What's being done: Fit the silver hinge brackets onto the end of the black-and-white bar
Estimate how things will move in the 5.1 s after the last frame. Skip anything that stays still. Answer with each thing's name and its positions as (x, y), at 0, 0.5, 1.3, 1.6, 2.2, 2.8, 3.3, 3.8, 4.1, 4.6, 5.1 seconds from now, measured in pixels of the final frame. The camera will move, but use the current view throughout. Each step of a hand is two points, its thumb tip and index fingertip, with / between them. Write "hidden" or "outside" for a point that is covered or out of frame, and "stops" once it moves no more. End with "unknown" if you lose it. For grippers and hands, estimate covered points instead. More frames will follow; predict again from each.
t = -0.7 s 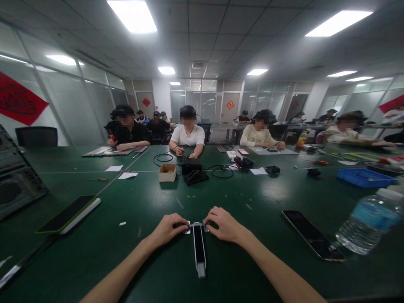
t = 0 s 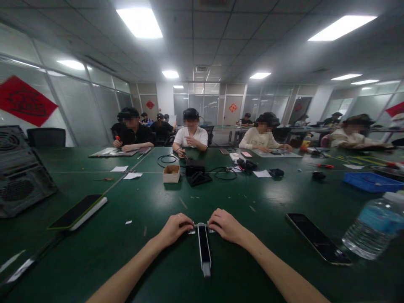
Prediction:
right hand: (210, 225)/(210, 226) (211, 225)/(210, 226) (229, 224)/(229, 221) (226, 223)/(226, 223) (211, 227)/(210, 225) (211, 228)/(211, 226) (212, 228)/(212, 225) (211, 226)/(211, 226) (212, 227)/(211, 225) (210, 226)/(210, 226) (211, 223)/(209, 225)

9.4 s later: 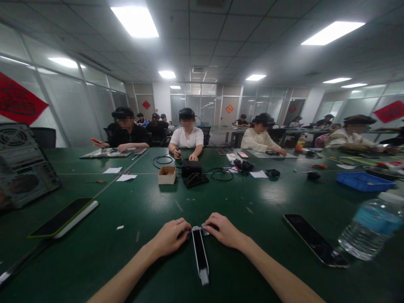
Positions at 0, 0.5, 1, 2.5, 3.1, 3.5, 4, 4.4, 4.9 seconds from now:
right hand: (206, 228)/(204, 229) (206, 230)/(204, 228) (205, 229)/(204, 228) (218, 220)/(215, 220) (218, 223)/(213, 223) (213, 225)/(208, 225) (211, 230)/(206, 230) (212, 226)/(206, 226) (213, 225)/(206, 225)

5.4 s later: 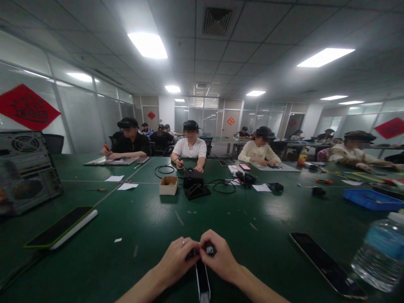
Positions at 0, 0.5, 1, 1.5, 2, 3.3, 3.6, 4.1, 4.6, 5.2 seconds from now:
left hand: (197, 253)/(198, 252) (184, 243)/(185, 242) (185, 247)/(189, 248) (186, 251)/(188, 248) stops
right hand: (204, 250)/(202, 249) (211, 241)/(208, 239) (212, 247)/(207, 247) stops

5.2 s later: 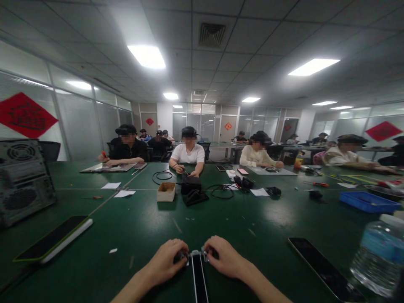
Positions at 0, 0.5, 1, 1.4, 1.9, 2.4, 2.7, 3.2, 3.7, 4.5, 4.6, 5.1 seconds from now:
black-and-white bar: (199, 279) (199, 279) (199, 279) (199, 279) (200, 281) (220, 256) (246, 228) hidden hidden hidden hidden hidden
silver hinge bracket: (186, 259) (186, 259) (185, 259) (185, 257) (187, 260) (199, 246) (232, 221) (252, 215) stops
left hand: (184, 260)/(188, 256) (185, 260)/(188, 256) (184, 261)/(188, 258) (185, 261)/(189, 256) (184, 253)/(187, 253) (182, 246)/(184, 248) (182, 248)/(185, 249) (183, 249)/(186, 251) (183, 250)/(186, 252) stops
right hand: (210, 257)/(205, 254) (209, 256)/(205, 254) (209, 256)/(205, 254) (209, 250)/(206, 252) (196, 265)/(201, 259) (213, 252)/(212, 240) (241, 225)/(239, 214) (261, 217)/(259, 210) (262, 220)/(254, 212) stops

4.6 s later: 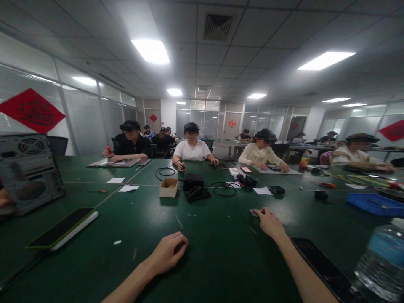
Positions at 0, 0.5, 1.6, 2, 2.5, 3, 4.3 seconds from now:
right hand: (263, 219)/(254, 210) (265, 220)/(255, 209) (265, 220)/(254, 209) (264, 219)/(254, 209) (264, 219)/(255, 209) (263, 218)/(254, 207) (263, 217)/(262, 206)

